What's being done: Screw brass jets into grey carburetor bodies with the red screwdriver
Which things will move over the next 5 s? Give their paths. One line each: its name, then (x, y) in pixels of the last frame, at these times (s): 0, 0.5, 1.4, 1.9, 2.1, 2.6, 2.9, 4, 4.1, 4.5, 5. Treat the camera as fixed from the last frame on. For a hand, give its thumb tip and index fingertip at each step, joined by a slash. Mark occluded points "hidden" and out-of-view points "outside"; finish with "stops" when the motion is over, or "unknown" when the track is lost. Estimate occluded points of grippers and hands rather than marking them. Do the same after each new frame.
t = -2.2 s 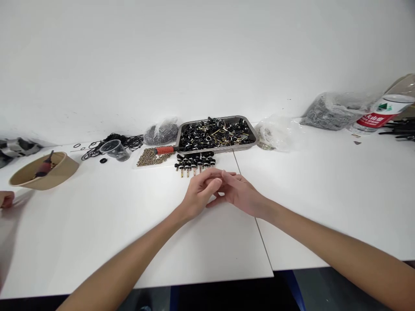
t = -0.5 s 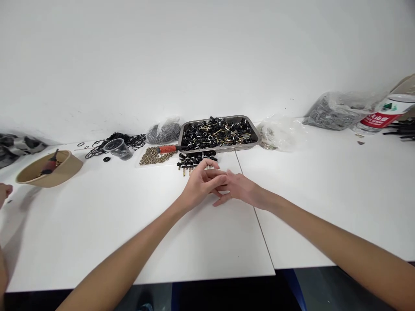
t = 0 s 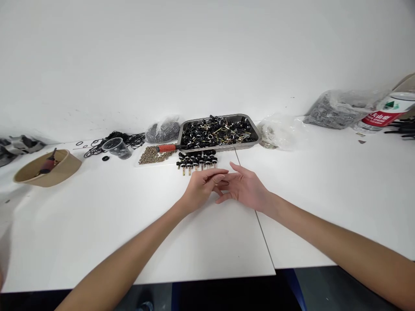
left hand: (225, 175)/(229, 173) (226, 176)/(230, 175) (223, 186)/(236, 174) (230, 186)/(235, 176) (227, 185)/(233, 176) (235, 196)/(231, 185) (230, 191)/(235, 189) (229, 187)/(228, 201) stops
right hand: (229, 161)/(215, 181) (227, 166)/(217, 182) (227, 167)/(214, 180) (226, 168)/(221, 186) (225, 165)/(217, 184) (218, 187)/(217, 196) (219, 179)/(215, 194) (219, 176)/(213, 193) stops

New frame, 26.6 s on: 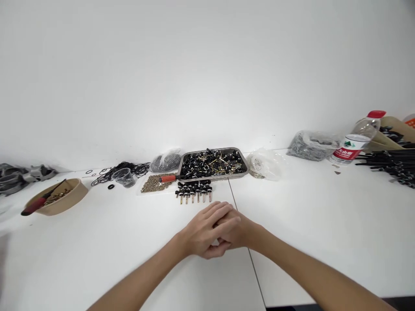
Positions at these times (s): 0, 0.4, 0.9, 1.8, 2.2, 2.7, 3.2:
left hand: (229, 241)/(240, 222) (228, 251)/(239, 231) (224, 243)/(236, 223) (220, 236)/(235, 217) (218, 228)/(232, 212) (214, 203)/(221, 193) (215, 203)/(222, 197)
right hand: (206, 233)/(197, 229) (211, 256)/(201, 249) (214, 242)/(201, 248) (213, 238)/(198, 238) unknown

